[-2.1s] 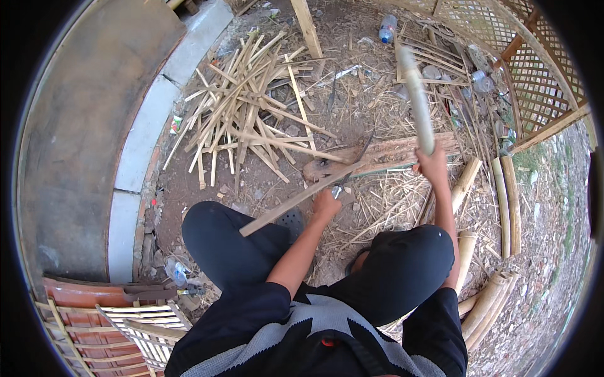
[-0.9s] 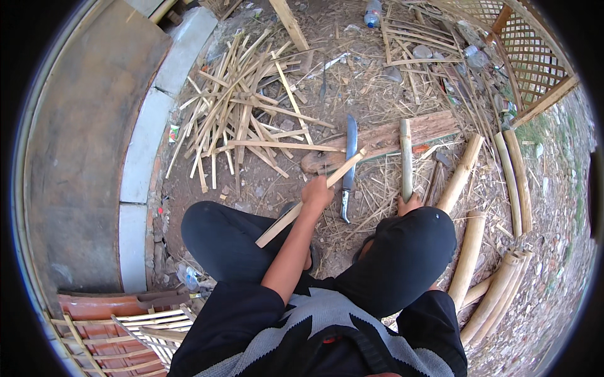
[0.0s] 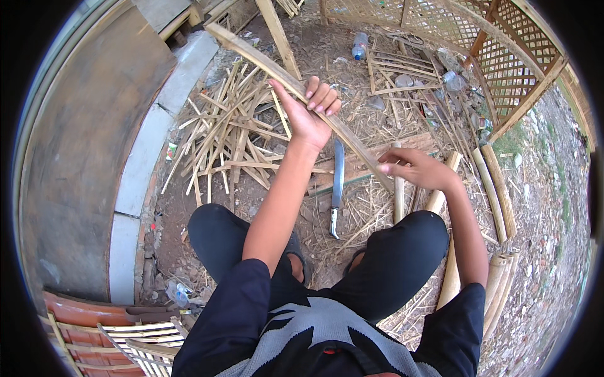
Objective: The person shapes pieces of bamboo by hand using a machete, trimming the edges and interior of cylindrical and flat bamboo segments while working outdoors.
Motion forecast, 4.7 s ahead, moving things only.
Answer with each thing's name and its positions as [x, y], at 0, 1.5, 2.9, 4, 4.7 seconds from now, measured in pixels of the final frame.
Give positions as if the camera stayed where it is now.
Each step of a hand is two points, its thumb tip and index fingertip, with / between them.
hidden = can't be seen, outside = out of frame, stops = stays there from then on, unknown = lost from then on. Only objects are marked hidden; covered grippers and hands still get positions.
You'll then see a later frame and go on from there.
flat bamboo strip: [304, 94] [367, 116] [353, 144] [319, 128] [328, 124]
left hand: [266, 80]/[307, 98] [328, 138]/[336, 150] [331, 98]/[331, 95] [282, 103]/[289, 109] [338, 127]/[349, 138]
right hand: [383, 168]/[385, 161] [401, 91]/[405, 90] [363, 127]/[364, 125] [347, 151]/[353, 160] [353, 140]/[359, 151]

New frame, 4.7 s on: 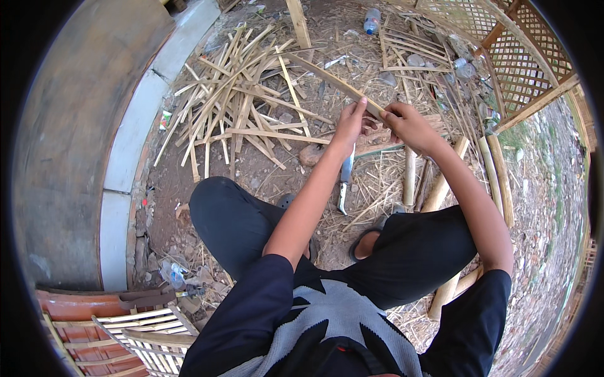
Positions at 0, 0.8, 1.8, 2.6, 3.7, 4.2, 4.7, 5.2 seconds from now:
flat bamboo strip: [353, 92] [285, 44] hidden hidden hidden hidden hidden hidden
thick yellow bamboo tube: [444, 294] [444, 294] [444, 294] [444, 294] [444, 294] [444, 294] [463, 250] [461, 246]
left hand: [364, 97]/[373, 110] [297, 40]/[305, 49] [286, 106]/[284, 100] [271, 126]/[266, 122] [277, 137]/[273, 133] [269, 164]/[272, 151] [266, 165]/[266, 152] [275, 155]/[269, 147]
right hand: [381, 113]/[384, 124] [393, 120]/[397, 109] [394, 113]/[401, 93] [405, 189]/[414, 187] [430, 204]/[441, 207] [426, 217]/[436, 221] [443, 233]/[456, 235] [447, 252]/[464, 252]

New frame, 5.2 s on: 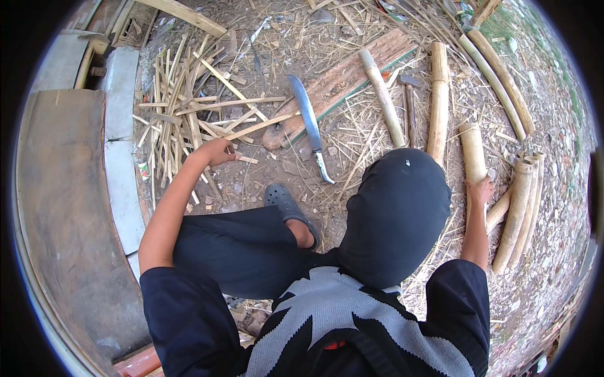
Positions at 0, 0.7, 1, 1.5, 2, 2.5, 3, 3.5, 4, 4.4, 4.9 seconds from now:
thick yellow bamboo tube: [477, 179] [451, 107] [448, 107] [483, 164] [479, 166] [487, 124] stops
pale green bamboo tube: [495, 85] [495, 85] [495, 85] [495, 85] [495, 85] [495, 85] [493, 84] [489, 79] outside outside [237, 20]
left hand: [235, 160]/[229, 153] [236, 151]/[228, 148] [237, 150]/[229, 147] [243, 146]/[238, 142] [238, 140]/[232, 136] [240, 130]/[235, 128] [196, 143]/[190, 150] [199, 131]/[196, 140] [226, 68]/[219, 71] outside [236, 25]/[214, 4]
right hand: [467, 182]/[487, 178] [440, 119]/[464, 104] [429, 115]/[453, 102] [474, 140]/[492, 150] [473, 146]/[489, 147] [483, 100]/[496, 101] [489, 92]/[501, 84] [485, 86]/[494, 80] [398, 9]/outside [278, 14]/outside [253, 56]/[246, 31]

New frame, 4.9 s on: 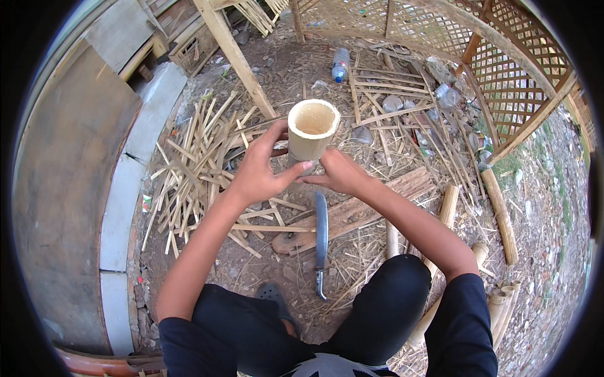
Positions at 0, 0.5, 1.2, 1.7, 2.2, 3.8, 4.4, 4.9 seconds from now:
pale green bamboo tube: [309, 146] [282, 166] [277, 214] [277, 223] [291, 234] [307, 271] stops
left hand: [311, 164]/[297, 121] [279, 150]/[266, 113] [254, 170]/[241, 134] [251, 172]/[243, 146] [280, 193]/[266, 150] [312, 236]/[297, 192] [303, 240]/[289, 201] [300, 241]/[285, 197]
right hand: [304, 182]/[306, 150] [298, 200]/[314, 167] [448, 307]/[423, 299] [490, 237]/[400, 194] [477, 206]/[379, 168] [312, 253]/[336, 199] [310, 262]/[333, 207] [304, 254]/[321, 209]

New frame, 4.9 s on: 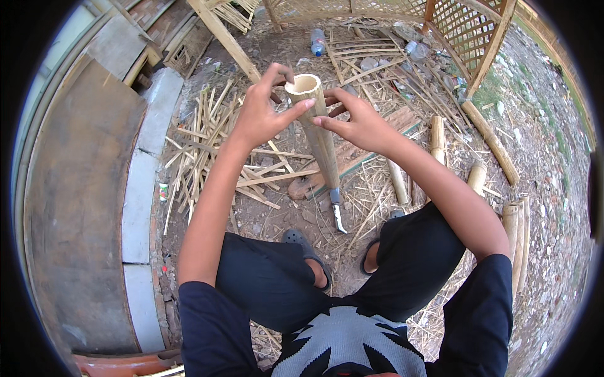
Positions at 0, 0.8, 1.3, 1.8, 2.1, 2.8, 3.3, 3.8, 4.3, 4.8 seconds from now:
machete with white handle: [334, 194] [334, 194] [333, 186] [361, 163] [354, 105] [242, 112] [239, 105] [249, 99] [259, 97] [299, 99]
pale green bamboo tube: [318, 135] [301, 124] [296, 122] [296, 109] [309, 118] [309, 118] [306, 118] [307, 116] [286, 103] [300, 110]
left hand: [311, 104]/[297, 80] [284, 79]/[254, 53] [277, 76]/[265, 62] [283, 63]/[266, 48] [312, 81]/[294, 61] [314, 92]/[293, 74] [310, 89]/[289, 72] [306, 93]/[285, 71] [296, 115]/[333, 129] [321, 102]/[359, 104]
right hand: [316, 123]/[322, 99] [338, 191]/[351, 187] [340, 216]/[349, 211] [372, 176]/[383, 182] [384, 135]/[385, 134] [323, 133]/[328, 136] [313, 124]/[318, 140] [311, 120]/[316, 131] [311, 105]/[312, 118] [331, 102]/[334, 112]

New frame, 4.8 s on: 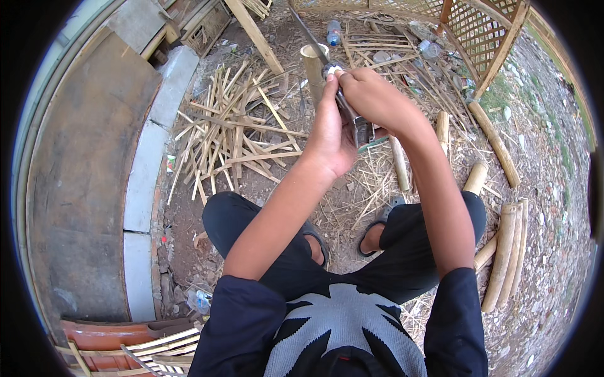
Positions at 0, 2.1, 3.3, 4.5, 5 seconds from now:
machete with white handle: [319, 52] [316, 60] [305, 67] [312, 68] [315, 85]
short bamboo baton: [399, 160] outside hidden hidden outside
pale green bamboo tube: [314, 80] [314, 72] [304, 78] [308, 81] [311, 98]
left hand: [333, 72]/[366, 80] [323, 96]/[343, 111] [315, 103]/[335, 115] [306, 104]/[327, 118] [319, 124]/[328, 142]

